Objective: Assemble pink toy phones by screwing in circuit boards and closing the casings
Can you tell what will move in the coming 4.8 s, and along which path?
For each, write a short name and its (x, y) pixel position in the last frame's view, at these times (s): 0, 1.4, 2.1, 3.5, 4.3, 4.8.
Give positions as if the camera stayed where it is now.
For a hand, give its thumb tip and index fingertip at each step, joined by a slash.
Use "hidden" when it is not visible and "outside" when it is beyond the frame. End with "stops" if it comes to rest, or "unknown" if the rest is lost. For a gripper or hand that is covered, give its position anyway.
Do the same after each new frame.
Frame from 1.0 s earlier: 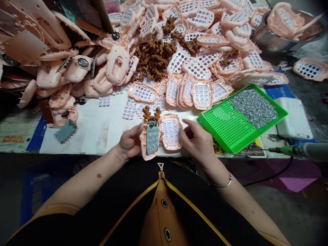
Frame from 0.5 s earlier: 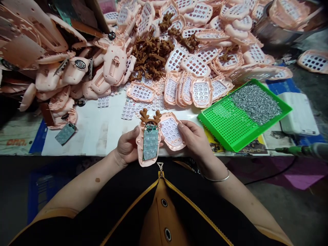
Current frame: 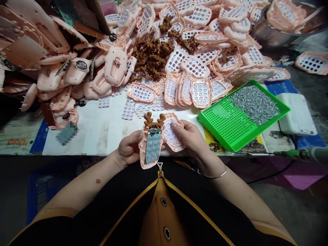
pink phone back casing with brown antlers: (152, 146) (145, 131) (159, 122) (159, 127) (168, 127) (184, 125)
pink phone front casing with keypad: (173, 132) (161, 129) (161, 129) (160, 129) (165, 124) (182, 123)
left hand: (142, 133)/(159, 136) (152, 120)/(152, 113) (172, 124)/(160, 108) (166, 130)/(163, 115) (174, 130)/(173, 122) (184, 134)/(186, 120)
right hand: (171, 123)/(172, 127) (164, 140)/(155, 129) (157, 142)/(154, 119) (166, 135)/(160, 123) (177, 131)/(178, 124) (184, 130)/(184, 124)

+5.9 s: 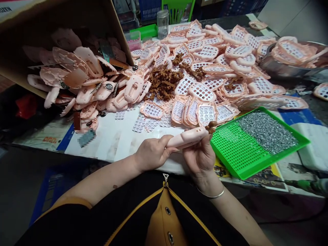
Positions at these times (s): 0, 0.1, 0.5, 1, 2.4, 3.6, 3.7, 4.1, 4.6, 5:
pink phone back casing with brown antlers: (189, 137) (187, 138) (164, 133) (158, 141) (167, 162) (167, 172) (163, 169) (163, 164) (163, 167) (156, 156)
pink phone front casing with keypad: (189, 141) (187, 141) (176, 140) (160, 138) hidden hidden hidden hidden hidden hidden
left hand: (175, 151)/(172, 138) (173, 149)/(171, 138) (163, 134)/(164, 126) (153, 142)/(163, 132) (177, 172)/(176, 165) (179, 181)/(170, 180) (178, 178)/(170, 178) (170, 172)/(174, 161) (172, 175)/(176, 166) (157, 169)/(160, 152)
right hand: (208, 133)/(199, 129) (205, 133)/(196, 129) (171, 146)/(177, 126) (166, 157)/(163, 142) (174, 165)/(174, 165) (172, 174)/(170, 171) (169, 174)/(167, 170) (175, 175)/(178, 162) (175, 172)/(172, 170) (167, 167)/(167, 155)

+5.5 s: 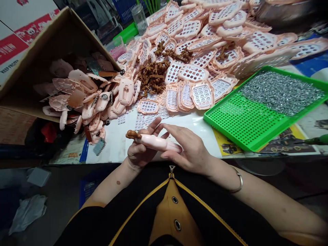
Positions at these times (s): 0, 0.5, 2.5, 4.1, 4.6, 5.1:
pink phone back casing with brown antlers: (156, 143) (152, 139) (204, 140) (205, 143) (203, 144) (202, 144)
electric screwdriver with green tip: (319, 141) (319, 141) hidden hidden outside outside
left hand: (144, 148)/(153, 131) (132, 142)/(143, 125) (215, 135)/(214, 127) (218, 141)/(214, 139) (217, 140)/(216, 137) (217, 142)/(215, 136)
right hand: (162, 157)/(162, 130) (164, 157)/(165, 124) outside unknown

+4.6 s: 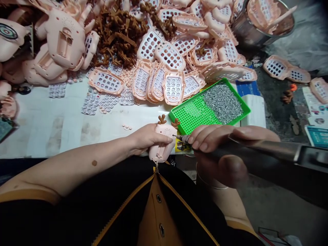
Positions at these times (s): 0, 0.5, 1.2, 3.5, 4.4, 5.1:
pink phone back casing with brown antlers: (162, 142) (162, 142) (166, 143) (159, 134) (156, 128) (156, 128)
electric screwdriver with green tip: (269, 159) (265, 176) outside outside (296, 160) (259, 171)
left hand: (176, 141)/(175, 136) (175, 142)/(174, 135) (173, 151)/(171, 146) (166, 134)/(166, 127) (161, 123)/(161, 118) (162, 124)/(161, 119)
right hand: (227, 161)/(238, 136) (191, 160)/(203, 156) (281, 127)/(301, 121) (280, 121)/(299, 113) (289, 155)/(264, 150) (191, 164)/(197, 151)

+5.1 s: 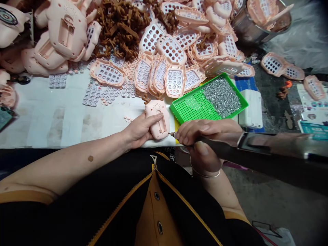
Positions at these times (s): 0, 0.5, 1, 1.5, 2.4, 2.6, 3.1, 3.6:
pink phone back casing with brown antlers: (158, 120) (157, 120) (158, 120) (158, 118) (159, 118) (159, 119) (150, 128) (117, 143)
electric screwdriver with green tip: (256, 152) (300, 148) (314, 116) (296, 129) (247, 164) (247, 163) (282, 179) hidden
left hand: (163, 115)/(163, 111) (164, 117)/(162, 111) (163, 116)/(162, 111) (162, 113)/(161, 110) (162, 114)/(160, 110) (163, 114)/(160, 110) (153, 126)/(157, 120) (115, 156)/(125, 137)
right hand: (194, 145)/(199, 133) (284, 145)/(278, 140) (263, 99)/(277, 91) unknown

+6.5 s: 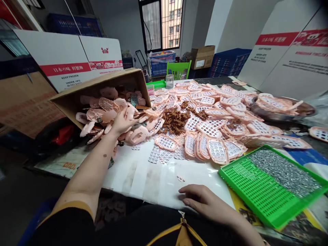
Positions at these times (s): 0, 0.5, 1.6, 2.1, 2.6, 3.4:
pink back casing with wired circuit board and speaker: (127, 113) (114, 120) (144, 151) (157, 175) (164, 185) (166, 188)
left hand: (139, 120)/(129, 108) (105, 112)/(122, 106) (136, 153)/(151, 136) (154, 173)/(165, 163) unknown
right hand: (184, 201)/(177, 195) (174, 188)/(170, 182) (160, 185)/(154, 181) (181, 180)/(176, 172) (176, 177)/(172, 173) (178, 179)/(174, 176)

